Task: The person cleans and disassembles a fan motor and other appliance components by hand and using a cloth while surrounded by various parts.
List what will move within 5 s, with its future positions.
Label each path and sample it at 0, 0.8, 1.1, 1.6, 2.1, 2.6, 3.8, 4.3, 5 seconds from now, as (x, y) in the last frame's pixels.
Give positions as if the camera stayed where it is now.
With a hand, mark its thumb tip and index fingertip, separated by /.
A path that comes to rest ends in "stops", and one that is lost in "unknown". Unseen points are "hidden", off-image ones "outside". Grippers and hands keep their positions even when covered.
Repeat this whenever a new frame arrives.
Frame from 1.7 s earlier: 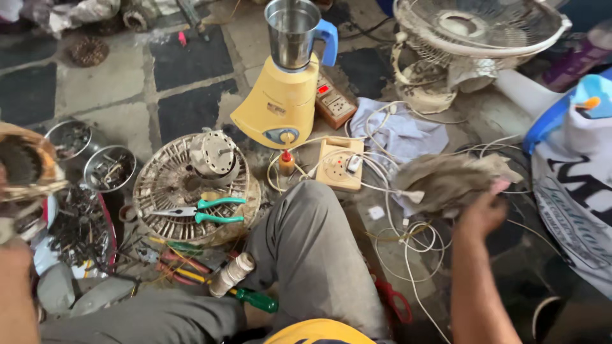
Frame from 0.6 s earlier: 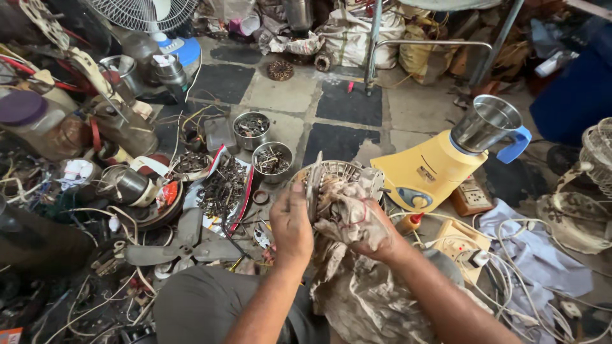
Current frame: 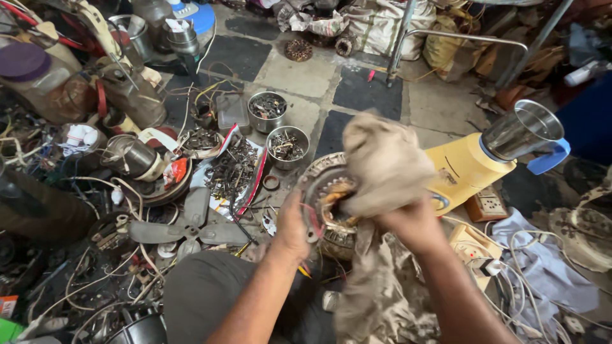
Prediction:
motor stator with copper windings: (331, 204) (292, 205) (290, 215) (283, 208) (290, 199) (292, 205) (311, 214) stops
dirty beige cloth: (384, 220) (378, 234) (348, 277) (356, 267) (368, 273) (367, 303) stops
left hand: (298, 188)/(324, 181) (274, 180)/(320, 185) (287, 191)/(319, 199) (278, 185)/(309, 184) (278, 186)/(289, 172) (276, 190)/(288, 183) (287, 195)/(316, 193) (285, 198)/(314, 198) (283, 196)/(310, 195)
right hand: (393, 189)/(385, 167) (390, 179)/(385, 173) (333, 263)/(321, 237) (340, 239)/(332, 223) (338, 253)/(324, 244) (353, 259)/(351, 233) (299, 242)/(313, 222) (295, 240)/(309, 225) (312, 242)/(320, 218)

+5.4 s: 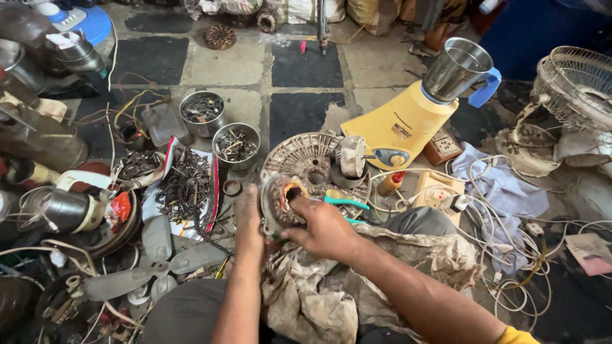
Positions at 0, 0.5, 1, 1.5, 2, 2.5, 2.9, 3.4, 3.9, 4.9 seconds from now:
motor stator with copper windings: (283, 200) (285, 158) (282, 157) (272, 155) stops
motor rotor with shaft: hidden hidden (334, 152) (355, 128) (330, 161) (324, 162) (305, 170) (303, 175) (304, 176) (279, 164)
round cream motor end cover: (352, 156) (352, 156) (349, 151) (372, 130) (354, 161) (347, 161) (321, 169) (317, 173) (319, 176) (293, 164)
left hand: (247, 190)/(268, 188) (259, 159)/(276, 164) (261, 158)/(264, 161) (235, 164)/(235, 158) (310, 167)/(309, 153) (309, 176)/(306, 153) (315, 187)/(313, 154) (310, 194)/(309, 160) (307, 188)/(310, 162) (290, 174)/(286, 150)
right hand: (284, 238)/(294, 216) (297, 190)/(296, 162) (348, 174)/(358, 126) (368, 154)/(379, 107) (362, 189)/(357, 130) (352, 189)/(347, 129) (330, 202)/(325, 134) (326, 204)/(324, 139) (329, 208)/(323, 140) (313, 163)/(312, 156)

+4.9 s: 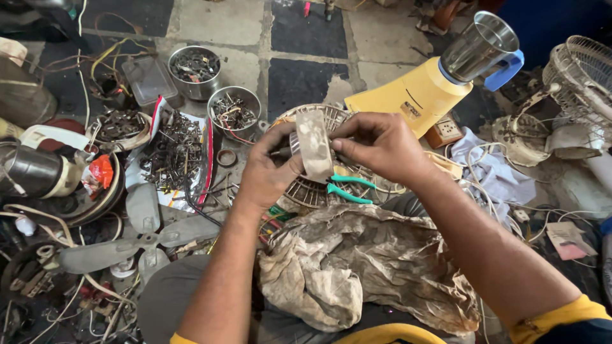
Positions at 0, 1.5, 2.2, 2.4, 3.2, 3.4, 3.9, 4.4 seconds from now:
motor rotor with shaft: (295, 144) (326, 191) (279, 157) (280, 156) (298, 162) (298, 162) (295, 167) hidden
round cream motor end cover: (314, 145) (344, 201) (297, 159) (298, 158) (317, 166) (316, 166) (313, 171) (309, 170)
left hand: (309, 156)/(304, 128) (324, 199)/(331, 168) (288, 165)/(287, 143) (288, 165)/(287, 142) (305, 170)/(306, 151) (304, 168)/(305, 151) (295, 149)/(299, 155) (293, 146)/(300, 153)
right hand: (336, 146)/(334, 138) (373, 224)/(359, 229) (352, 184)/(332, 175) (349, 175)/(340, 169) (335, 169)/(338, 160) (335, 175)/(338, 165) (333, 178)/(335, 176) (333, 180)/(335, 173)

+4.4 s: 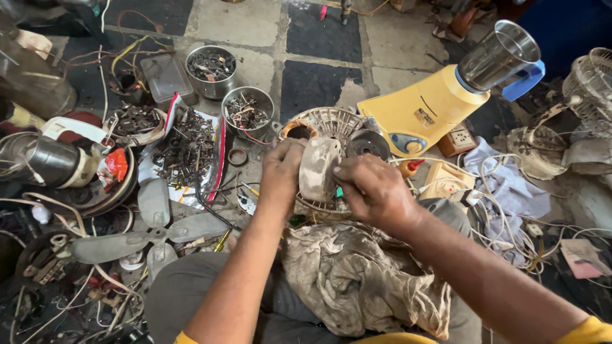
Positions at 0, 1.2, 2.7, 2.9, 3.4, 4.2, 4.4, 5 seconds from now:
motor rotor with shaft: hidden (293, 162) (291, 157) (267, 151) (252, 147) (279, 153) (278, 149) (291, 152)
round cream motor end cover: (319, 169) (318, 167) (311, 160) (335, 155) (376, 164) (339, 176) (338, 177) (332, 181)
left hand: (304, 145)/(310, 153) (302, 143)/(302, 148) (291, 140)/(293, 148) (257, 129)/(261, 136) (241, 127)/(246, 138) (276, 133)/(275, 141) (281, 133)/(279, 141) (292, 135)/(291, 145)
right hand: (342, 180)/(345, 174) (335, 173)/(336, 167) (308, 194)/(317, 127) (334, 189)/(347, 122) (415, 154)/(373, 151) (360, 165)/(353, 162) (355, 164)/(357, 155) (322, 165)/(322, 147)

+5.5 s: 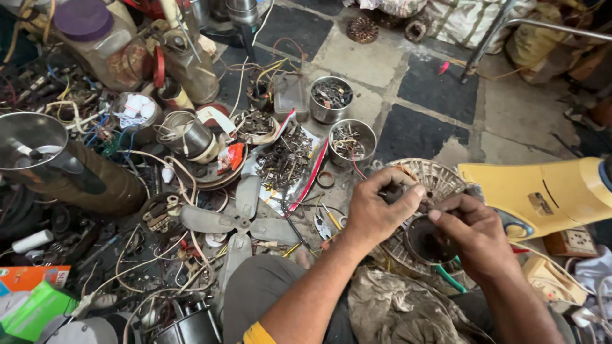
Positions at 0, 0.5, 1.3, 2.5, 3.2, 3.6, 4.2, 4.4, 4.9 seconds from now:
motor rotor with shaft: (411, 194) (391, 168) (404, 182) (403, 198) (396, 205) (384, 219) (383, 213) (380, 201) (393, 201)
left hand: (421, 190)/(414, 192) (373, 166)/(380, 158) (264, 124)/(264, 130) (261, 123)/(259, 123) (253, 91)/(249, 85) (257, 92)/(258, 92) (302, 118)/(309, 119) (324, 140)/(331, 136) (346, 172)/(356, 166)
right hand: (435, 215)/(437, 212) (407, 191)/(400, 176) (407, 193)/(395, 184) (406, 207)/(396, 193) (398, 215)/(389, 200) (387, 231)/(381, 212) (385, 222)/(382, 202) (376, 216)/(384, 189) (379, 217)/(399, 188)

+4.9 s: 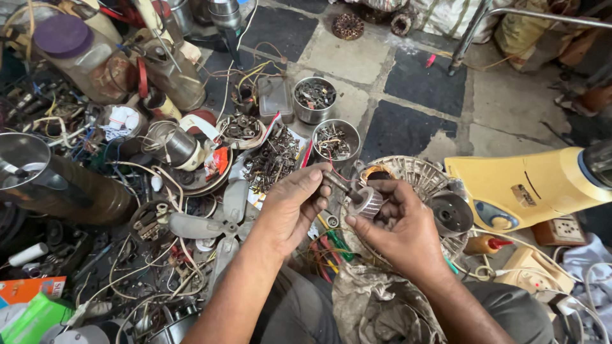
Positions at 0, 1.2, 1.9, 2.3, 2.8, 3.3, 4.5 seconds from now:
motor rotor with shaft: (365, 202) (357, 197) (367, 203) (369, 195) (377, 172) (373, 172) (343, 231)
left hand: (316, 176)/(327, 169) (336, 194)/(347, 184) (281, 177)/(281, 164) (287, 179)/(284, 158) (294, 171)/(298, 163) (324, 188)/(328, 179) (259, 311)/(246, 305)
right hand: (352, 219)/(371, 188) (348, 220)/(369, 187) (370, 209)/(373, 197) (382, 195)/(367, 188) (402, 167)/(361, 168) (393, 175)/(370, 166) (364, 234)/(336, 225)

